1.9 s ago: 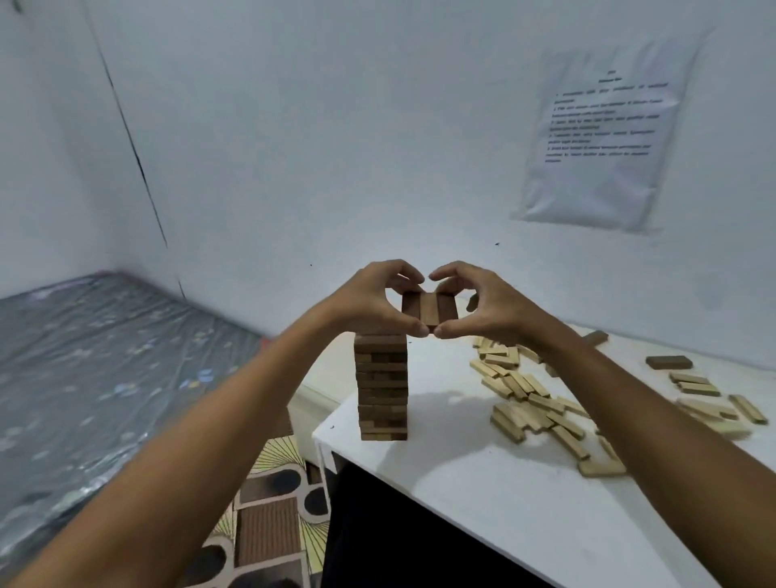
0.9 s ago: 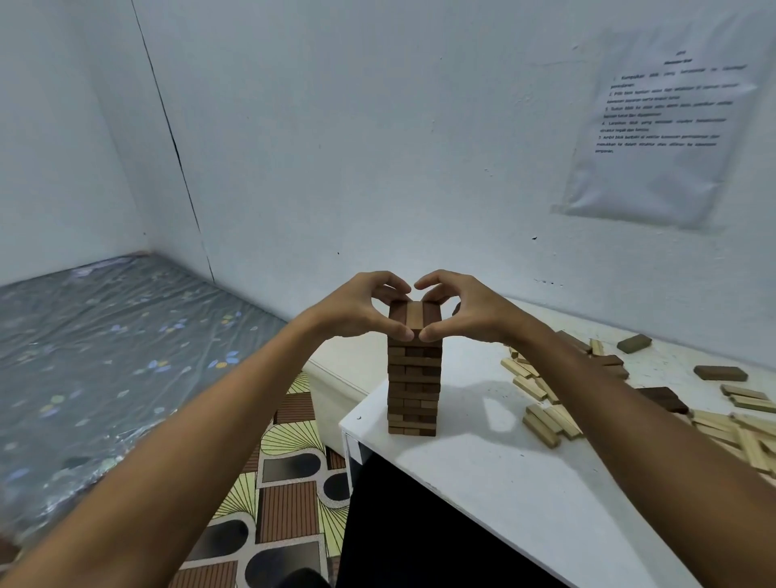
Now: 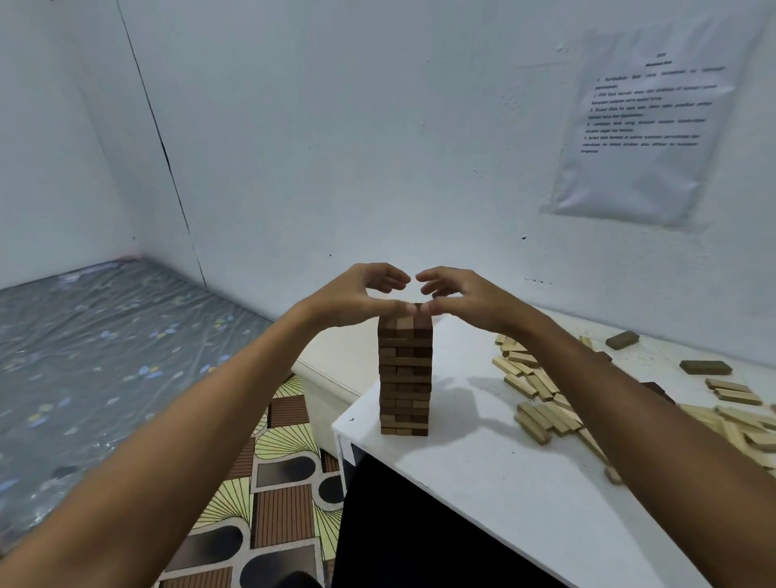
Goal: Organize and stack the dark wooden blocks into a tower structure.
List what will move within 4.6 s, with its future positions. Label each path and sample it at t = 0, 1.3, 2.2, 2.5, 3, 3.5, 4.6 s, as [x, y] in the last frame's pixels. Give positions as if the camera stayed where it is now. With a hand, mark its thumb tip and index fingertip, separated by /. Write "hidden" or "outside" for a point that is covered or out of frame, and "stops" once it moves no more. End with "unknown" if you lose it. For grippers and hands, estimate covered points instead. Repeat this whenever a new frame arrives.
medium brown wooden block: hidden [607, 370] [607, 370] [625, 390] [646, 392] [646, 392] [633, 373]
dark brown wooden block: [654, 398] [654, 398] [654, 398] [660, 406] [678, 410] [689, 412] hidden
dark reddish wooden block: [641, 387] [641, 387] [641, 387] [642, 397] [647, 412] stops
left hand: [416, 307]/[412, 281] [589, 395]/[559, 383] [601, 357]/[582, 336] [602, 376]/[593, 353] [628, 416]/[640, 400] [637, 420]/[636, 394] [620, 401]/[634, 366]
right hand: [420, 305]/[413, 279] [695, 436]/[704, 415] [617, 339]/[617, 329] [619, 365]/[604, 353] [661, 421]/[643, 397] [669, 425]/[667, 396] [642, 381]/[659, 384]

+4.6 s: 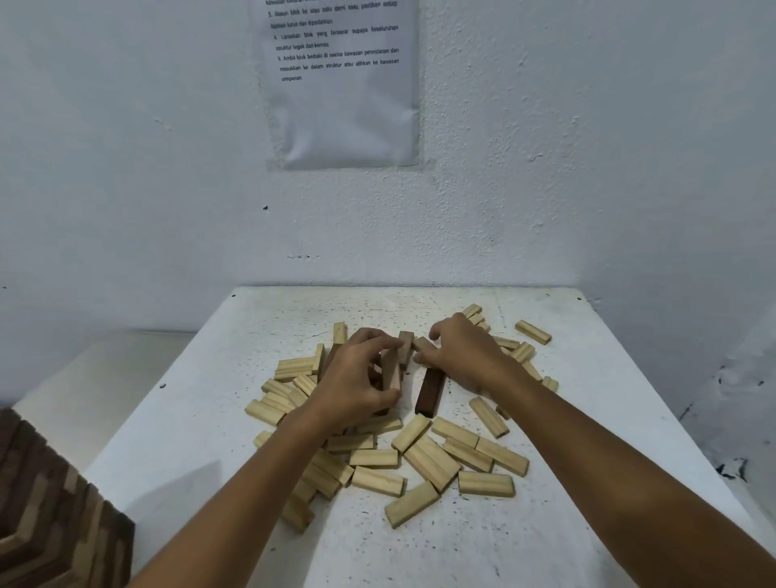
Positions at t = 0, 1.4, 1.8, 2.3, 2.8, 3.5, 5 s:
medium brown wooden block: [390, 370] outside outside outside outside outside outside
tan wooden block: [424, 347] outside outside outside outside outside outside
left hand: [398, 391]/[403, 342] outside/[399, 575] outside/[417, 550] outside/[393, 562] outside/[389, 562] outside/[404, 536] outside/[355, 509]
right hand: [417, 351]/[434, 346] [441, 549]/[431, 500] [438, 570]/[446, 559] outside/[441, 543] outside/[409, 560] outside outside/[403, 487]

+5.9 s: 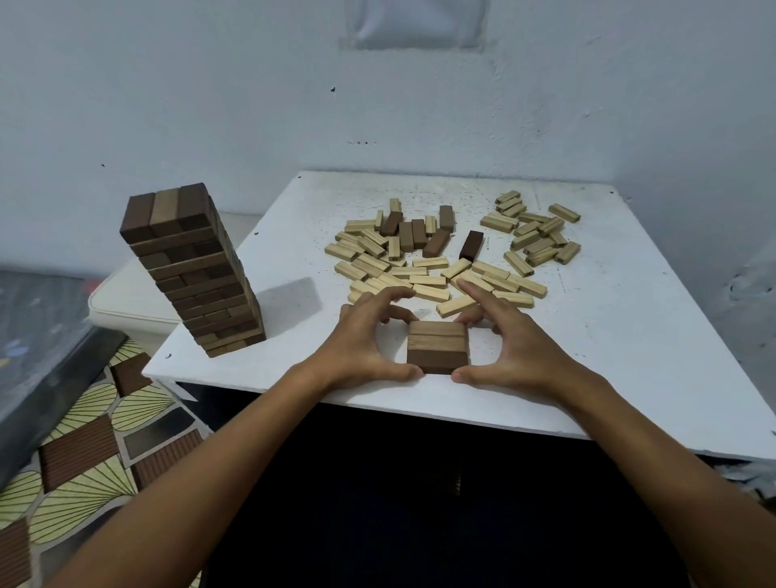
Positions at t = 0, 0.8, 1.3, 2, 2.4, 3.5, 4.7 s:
medium brown wooden block: [436, 329] [304, 117] [163, 160] [158, 179] stops
tan wooden block: [436, 343] [306, 129] [163, 171] [159, 190] [163, 192] [157, 192] [157, 192]
dark brown wooden block: [436, 360] [309, 147] [165, 185] [160, 204] [164, 205] [157, 208] [157, 208]
dark reddish wooden block: [472, 245] hidden hidden hidden hidden hidden [463, 207]
left hand: [425, 373]/[419, 292] [287, 161]/[256, 80] [141, 198]/[113, 134] [130, 213]/[117, 157] [140, 216]/[128, 163] [418, 248]/[407, 221] [423, 253]/[445, 229]
right hand: [449, 375]/[455, 276] [329, 163]/[327, 67] [181, 193]/[167, 114] [179, 209]/[166, 133] [181, 210]/[169, 136] [441, 245]/[437, 224] [443, 221]/[445, 194]

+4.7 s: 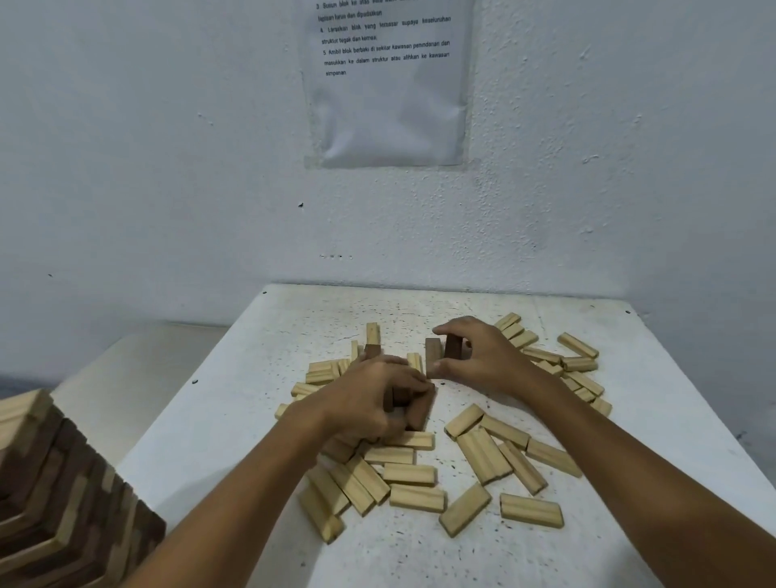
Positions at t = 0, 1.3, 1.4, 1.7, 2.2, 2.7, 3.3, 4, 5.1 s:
dark reddish wooden block: [453, 348] [460, 385] [460, 386] [461, 383] [463, 561] outside outside outside outside
reddish brown wooden block: [421, 407] [419, 400] [419, 399] [420, 394] [394, 531] outside outside outside outside
grayish brown wooden block: [433, 355] [443, 354] [443, 354] [453, 345] [442, 499] outside outside outside outside
left hand: [405, 417]/[432, 380] [420, 420]/[424, 376] [421, 418]/[423, 375] [419, 414]/[424, 370] [398, 566]/[405, 490] outside outside outside outside/[393, 492]
right hand: [429, 370]/[431, 329] [429, 374]/[439, 340] [428, 372]/[438, 338] [435, 360]/[450, 325] [421, 536]/[425, 466] outside/[362, 552] outside/[467, 551] outside/[450, 541] [526, 581]/[484, 475]

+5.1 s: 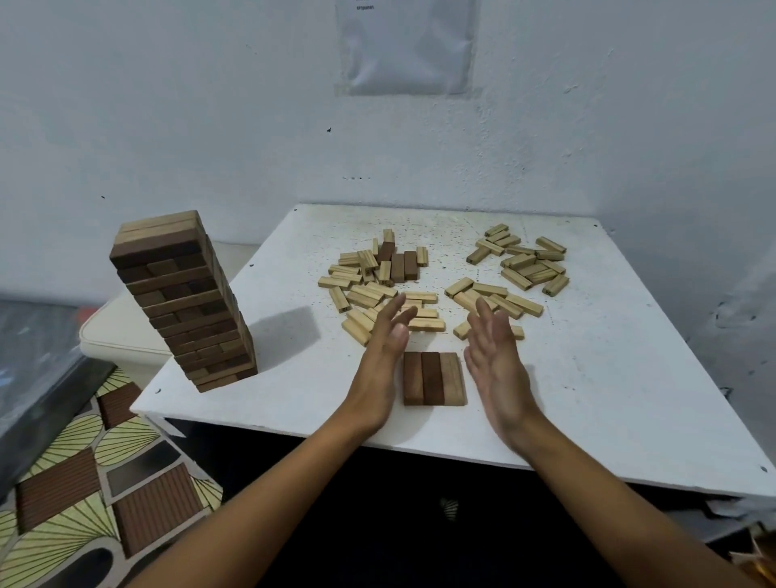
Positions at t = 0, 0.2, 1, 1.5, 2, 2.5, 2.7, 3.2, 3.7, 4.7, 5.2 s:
dark reddish wooden block: [432, 378] [432, 379] [432, 378] [431, 378] [424, 308] [282, 150] [188, 165] [147, 213] [148, 216] stops
reddish brown wooden block: [412, 378] [414, 379] [413, 377] [413, 377] [403, 309] [257, 150] [161, 168] [125, 217] [126, 220] stops
grayish brown wooden block: [452, 378] [453, 379] [452, 377] [452, 377] [444, 307] [309, 146] [214, 159] [171, 206] stops
left hand: [415, 323]/[412, 296] [413, 320]/[414, 297] [427, 411]/[422, 310] [433, 409]/[424, 320] [422, 341]/[413, 260] [285, 184]/[267, 96] [188, 194]/[176, 118] [141, 240]/[138, 173] [142, 241]/[141, 179] [142, 243]/[147, 189] [135, 221]/[147, 190]
right hand: [490, 309]/[471, 292] [478, 319]/[471, 292] [432, 412]/[447, 297] [434, 413]/[443, 302] [427, 344]/[430, 240] [297, 190]/[289, 72] [205, 203]/[185, 87] [164, 238]/[144, 141] [163, 242]/[145, 148] [164, 244]/[148, 153] [161, 234]/[145, 152]

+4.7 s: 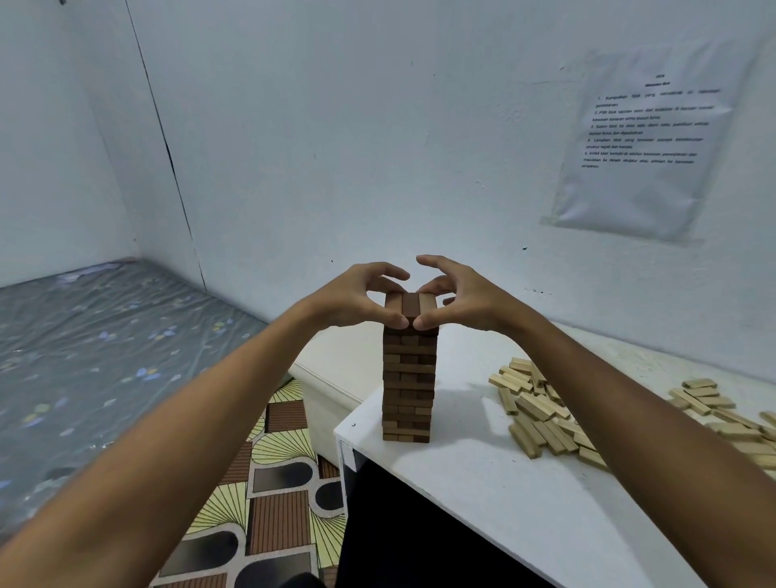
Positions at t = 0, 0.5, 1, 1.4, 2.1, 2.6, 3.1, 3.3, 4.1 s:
pair of brown wooden blocks: [580, 391] [580, 391] [580, 391] [580, 391] [580, 391] [582, 387] [598, 398] [621, 403] [660, 443]
dark brown wooden block: [563, 370] [563, 370] [563, 370] [563, 370] [563, 370] [560, 372] [564, 380] [567, 384] [618, 402]
left hand: [409, 322]/[410, 283] [408, 306]/[411, 283] [423, 273]/[422, 274] [544, 276]/[533, 248] [567, 404]/[559, 371] [557, 377]/[575, 354] [573, 391]/[575, 382] [567, 394]/[579, 378] [616, 422]/[630, 394]
right hand: [414, 323]/[418, 260] [415, 317]/[417, 259] [433, 283]/[428, 267] [532, 276]/[527, 261] [617, 455]/[609, 418] [574, 399]/[571, 357] [583, 403]/[584, 381] [604, 410]/[612, 372] [640, 456]/[649, 413]

